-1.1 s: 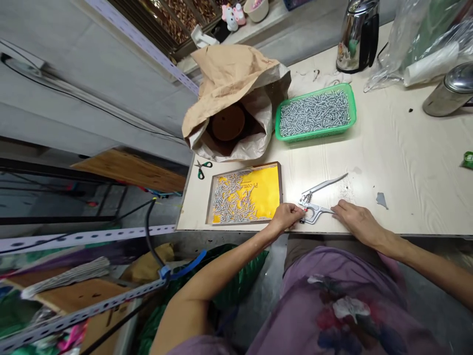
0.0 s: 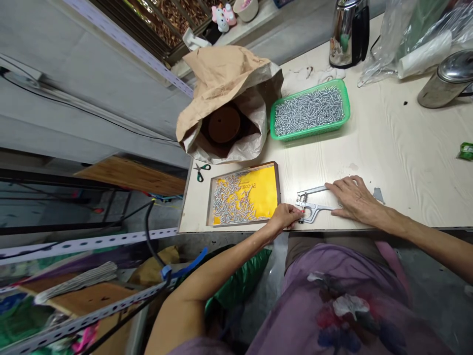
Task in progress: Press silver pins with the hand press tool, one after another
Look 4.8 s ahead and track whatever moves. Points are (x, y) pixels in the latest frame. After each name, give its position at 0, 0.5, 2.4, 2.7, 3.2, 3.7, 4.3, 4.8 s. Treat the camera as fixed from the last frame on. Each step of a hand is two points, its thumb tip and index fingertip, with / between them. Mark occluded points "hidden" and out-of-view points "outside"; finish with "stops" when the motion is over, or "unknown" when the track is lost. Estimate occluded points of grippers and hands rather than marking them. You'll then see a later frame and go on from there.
silver hand press pliers: (316, 203) (329, 201) (316, 190) (316, 203) stops
small silver pin: hidden hidden hidden hidden (259, 190) (346, 288) (300, 226) (298, 217)
left hand: (303, 213)/(300, 218) (330, 210)/(334, 188) (299, 224)/(303, 218) (249, 187)/(252, 189) (256, 191)/(260, 191) (355, 306)/(351, 285) (299, 225)/(299, 225) (300, 217)/(299, 216)
right hand: (330, 206)/(324, 186) (334, 209)/(326, 184) (301, 207)/(304, 213) (294, 186)/(294, 191) (338, 82)/(331, 76) (358, 209)/(351, 200) (356, 207)/(349, 201) (356, 205)/(348, 199)

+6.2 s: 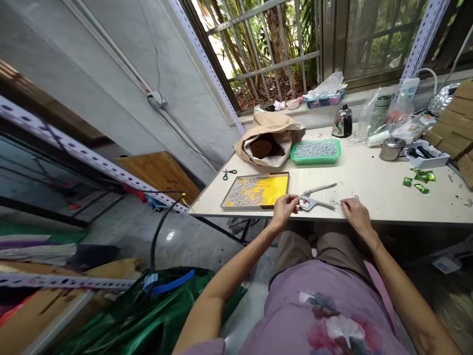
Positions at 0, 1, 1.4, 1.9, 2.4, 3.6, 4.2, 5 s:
silver hand press pliers: (314, 199) (314, 197) (314, 201) (315, 203) (314, 204) (326, 205) (327, 197) (316, 198)
left hand: (300, 197)/(299, 198) (304, 202)/(303, 205) (303, 206)/(302, 209) (305, 208)/(303, 211) (306, 207)/(303, 210) (323, 206)/(325, 197) (326, 200)/(326, 191) (306, 205)/(305, 209)
right hand: (342, 202)/(339, 203) (332, 200)/(329, 200) (323, 203)/(322, 206) (321, 208)/(319, 187) (322, 207)/(320, 191) (329, 207)/(329, 199) (328, 196)/(326, 188) (328, 195)/(320, 197)

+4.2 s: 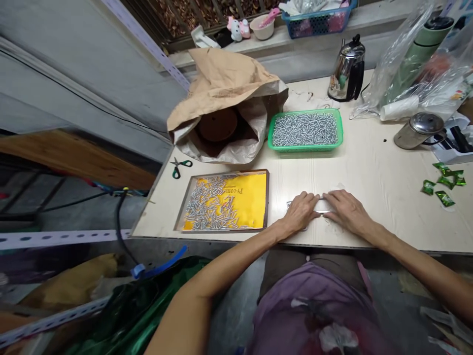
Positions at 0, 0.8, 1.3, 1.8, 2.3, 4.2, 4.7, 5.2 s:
silver hand press pliers: (321, 206) (307, 210) (315, 211) (312, 212) (313, 211) hidden (307, 211) (307, 211)
left hand: (320, 215)/(320, 200) (294, 222)/(293, 226) (311, 150)/(308, 163) (226, 178)/(232, 182) (213, 179)/(212, 177) (197, 183)/(202, 186) (183, 209)/(190, 207) (175, 212)/(184, 212)
right hand: (324, 210)/(321, 198) (323, 211)/(313, 212) (328, 213)/(319, 211) stops

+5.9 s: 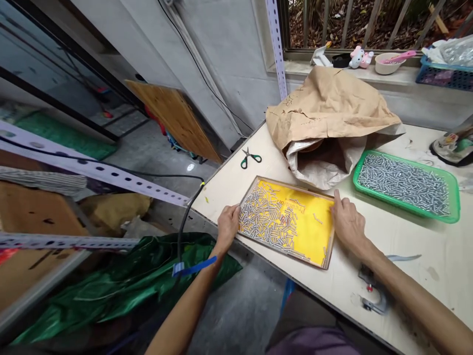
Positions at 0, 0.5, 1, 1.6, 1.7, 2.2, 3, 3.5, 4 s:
left hand: (239, 206)/(243, 209) (238, 206)/(243, 207) (238, 205)/(244, 205) (289, 215)/(283, 220) (286, 218)/(283, 221) (295, 226)/(292, 225) (285, 216)/(284, 216) (282, 211)/(283, 212) (299, 224)/(302, 222)
right hand: (335, 205)/(335, 191) (308, 217)/(303, 210) (304, 250)/(297, 233) (406, 330)/(383, 295) (405, 330)/(383, 294) (290, 226)/(292, 224) (312, 216)/(307, 219) (306, 219)/(306, 221) (300, 220)/(302, 225)

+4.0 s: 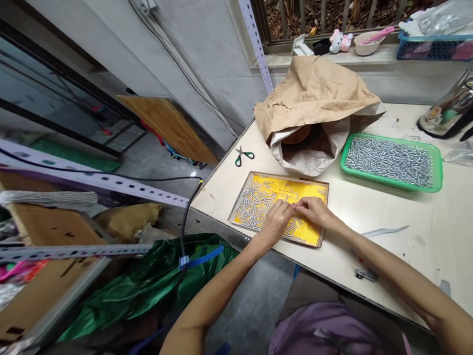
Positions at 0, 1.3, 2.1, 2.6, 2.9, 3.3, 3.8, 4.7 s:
small silver pin: hidden hidden hidden hidden hidden (275, 215) (338, 257) (363, 266)
left hand: (293, 211)/(296, 210) (298, 217)/(295, 198) (288, 209)/(287, 211) (278, 207)/(280, 209) (282, 213)/(285, 213) (274, 215)/(276, 218) (338, 259)/(334, 256) (370, 266)/(358, 271)
right hand: (294, 208)/(296, 212) (306, 204)/(306, 206) (317, 216)/(307, 217) (412, 274)/(398, 259) unknown

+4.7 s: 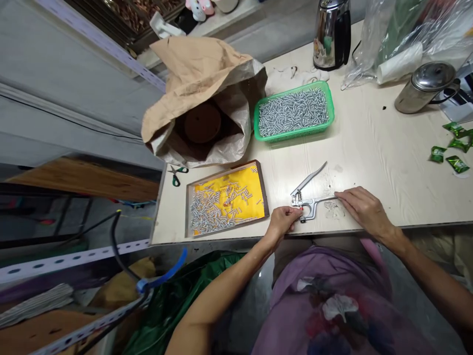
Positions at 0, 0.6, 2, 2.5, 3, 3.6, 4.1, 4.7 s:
silver hand press pliers: (310, 197) (310, 199) (312, 201) (325, 195) (327, 198) (309, 200) (309, 209) (313, 200)
left hand: (306, 208)/(301, 216) (308, 211)/(303, 219) (303, 214)/(301, 222) (324, 203)/(326, 183) (323, 202)/(323, 192) (351, 234)/(346, 210) (253, 200)/(258, 199) (282, 206)/(282, 207)
right hand: (342, 198)/(333, 195) (334, 197)/(329, 198) (326, 202)/(319, 183) (333, 205)/(327, 187) (330, 200)/(329, 195) (310, 191)/(308, 194) (286, 194)/(289, 196) (317, 191)/(316, 191)

